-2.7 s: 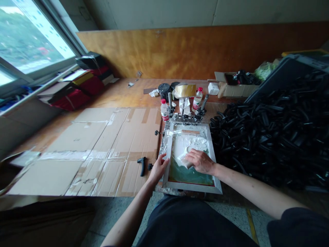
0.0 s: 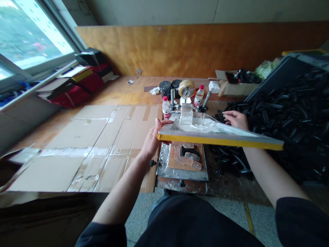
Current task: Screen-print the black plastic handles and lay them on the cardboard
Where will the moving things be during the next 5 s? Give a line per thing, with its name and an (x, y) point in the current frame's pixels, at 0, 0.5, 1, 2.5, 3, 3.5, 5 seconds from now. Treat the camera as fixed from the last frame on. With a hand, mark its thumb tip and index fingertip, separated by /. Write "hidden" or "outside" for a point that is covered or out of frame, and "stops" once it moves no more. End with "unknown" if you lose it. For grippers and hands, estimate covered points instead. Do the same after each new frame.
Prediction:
aluminium screen-printing frame: (208, 132) (192, 154) (192, 153) (212, 120) (212, 120) (197, 150) (202, 138)
small ink-covered squeegee: (187, 114) (184, 134) (188, 153) (187, 107) stops
black plastic handle: (189, 152) hidden hidden (137, 162) (145, 160) stops
black plastic handle: hidden hidden hidden (220, 142) (197, 146) hidden (135, 166)
left hand: (157, 120)/(172, 124) (171, 159)/(168, 151) (171, 159)/(169, 153) (138, 164)/(142, 170) (146, 141)/(147, 147) (165, 144)/(170, 144) (157, 131)/(168, 133)
right hand: (223, 116)/(222, 115) (185, 138)/(184, 134) (193, 153)/(190, 156) (216, 147)/(216, 146) (201, 151)/(194, 146) (219, 135)/(213, 136) (220, 116)/(217, 114)

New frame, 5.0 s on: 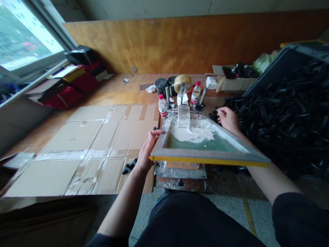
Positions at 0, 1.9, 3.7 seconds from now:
aluminium screen-printing frame: (198, 137) (195, 148) (212, 116)
left hand: (151, 132)/(163, 133) (159, 145)/(166, 146) (155, 120)/(166, 119)
right hand: (217, 113)/(214, 111) (212, 136)/(207, 135) (192, 148)/(196, 147)

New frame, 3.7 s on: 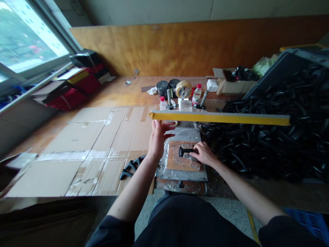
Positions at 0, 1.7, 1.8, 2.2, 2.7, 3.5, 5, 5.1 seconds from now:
aluminium screen-printing frame: (213, 118) (201, 139) (193, 154) (191, 153) (191, 153) (209, 127) (188, 117) (188, 117)
small ink-covered squeegee: (186, 106) (186, 106) (186, 106) (183, 134) (186, 152) (186, 109) stops
black plastic handle: (146, 162) (146, 162) (146, 162) (146, 162) (146, 162) hidden (127, 152) (125, 151)
black plastic handle: (139, 161) (139, 161) (139, 161) (139, 161) (139, 161) hidden (115, 153) (113, 152)
black plastic handle: (134, 165) (134, 165) (134, 165) (134, 165) (134, 165) hidden (110, 156) (109, 155)
black plastic handle: (129, 169) (129, 169) (129, 169) (129, 169) (129, 169) hidden (116, 164) (115, 163)
black plastic handle: (125, 175) (125, 175) (125, 175) (125, 175) (125, 175) hidden (111, 171) (110, 169)
black plastic handle: (187, 151) hidden hidden hidden hidden (153, 157) stops
left hand: (157, 121)/(167, 120) (158, 131)/(168, 133) (166, 152)/(167, 148) (169, 158)/(166, 152) (169, 158)/(167, 153) (160, 123)/(167, 122) (122, 169)/(126, 178) (122, 167)/(125, 176)

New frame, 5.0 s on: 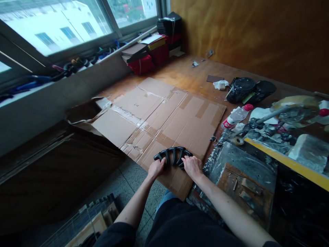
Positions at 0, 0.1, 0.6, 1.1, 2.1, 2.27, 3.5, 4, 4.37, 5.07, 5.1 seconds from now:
aluminium screen-printing frame: (296, 156) (296, 156) (296, 156) (296, 156) (296, 156) (296, 156) (296, 156) (296, 156) (303, 198) (252, 198) (253, 198)
small ink-covered squeegee: (311, 151) (311, 151) (311, 151) (311, 151) (311, 151) (311, 151) (311, 151) (311, 151) (311, 151) (263, 212) (265, 216)
black plastic handle: (187, 155) (186, 154) (184, 153) (185, 152) (194, 95) (193, 93) (199, 100) stops
black plastic handle: (181, 155) (180, 154) (179, 149) (179, 149) (190, 93) (190, 92) (194, 98) stops
black plastic handle: (175, 154) (174, 153) (173, 147) (173, 146) (187, 90) (186, 89) (191, 98) stops
black plastic handle: (168, 155) (168, 154) (167, 146) (167, 144) (183, 88) (182, 87) (187, 97) stops
black plastic handle: (160, 158) (160, 155) (160, 145) (160, 145) (178, 88) (178, 87) (185, 98) stops
black plastic handle: hidden hidden hidden hidden hidden hidden hidden (249, 194) (253, 204) hidden hidden
left hand: (165, 157)/(164, 166) (165, 155)/(164, 164) (165, 147)/(160, 153) (180, 161)/(176, 152) (190, 101)/(187, 98) (190, 100)/(187, 96) (184, 156)/(180, 151) (239, 155)/(234, 151) (292, 180)/(278, 175) (229, 183)/(223, 168) (229, 183)/(223, 169)
right hand: (183, 159)/(186, 161) (182, 159)/(185, 161) (181, 159)/(183, 160) (182, 157)/(183, 155) (192, 141)/(186, 135) (191, 141)/(187, 135) (300, 223)/(288, 213) (255, 200)/(248, 191) (277, 208)/(266, 197) (265, 209)/(260, 210) (267, 213)/(261, 214)

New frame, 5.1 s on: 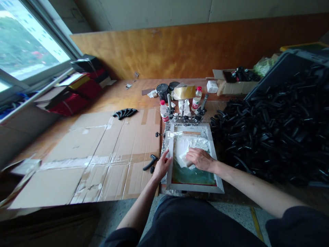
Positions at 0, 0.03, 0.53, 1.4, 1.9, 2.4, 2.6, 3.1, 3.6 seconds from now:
aluminium screen-printing frame: (193, 157) (193, 157) (194, 157) (213, 127) (213, 127) (213, 127) (214, 128) (194, 157) (193, 157)
small ink-covered squeegee: (186, 160) (187, 161) (185, 155) (186, 113) (186, 113) (186, 113) (186, 113) (186, 135) (189, 158)
black plastic handle: hidden hidden hidden (176, 163) (145, 160) (143, 163) stops
left hand: (171, 158)/(169, 150) (171, 157)/(169, 151) (172, 157)/(169, 151) (181, 158)/(187, 164) (144, 167)/(145, 167) unknown
right hand: (191, 157)/(190, 160) (192, 159)/(191, 162) (187, 158)/(185, 155) (186, 160)/(186, 161) (222, 149)/(217, 147) (189, 158)/(183, 155) (192, 156)/(187, 155) (189, 137)/(189, 128) (192, 159)/(192, 161)

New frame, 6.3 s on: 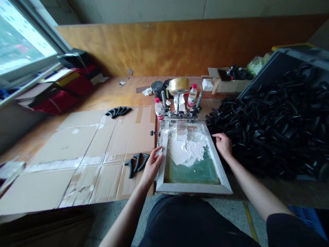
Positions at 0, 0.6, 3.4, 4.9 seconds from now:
aluminium screen-printing frame: (190, 155) (187, 154) (195, 150) (196, 147)
small ink-covered squeegee: (181, 132) (181, 161) (180, 125) (180, 125)
left hand: (162, 153)/(162, 149) (165, 158)/(163, 152) (155, 147)/(163, 145) (152, 142)/(161, 141)
right hand: (208, 137)/(206, 135) (184, 159)/(185, 162) unknown

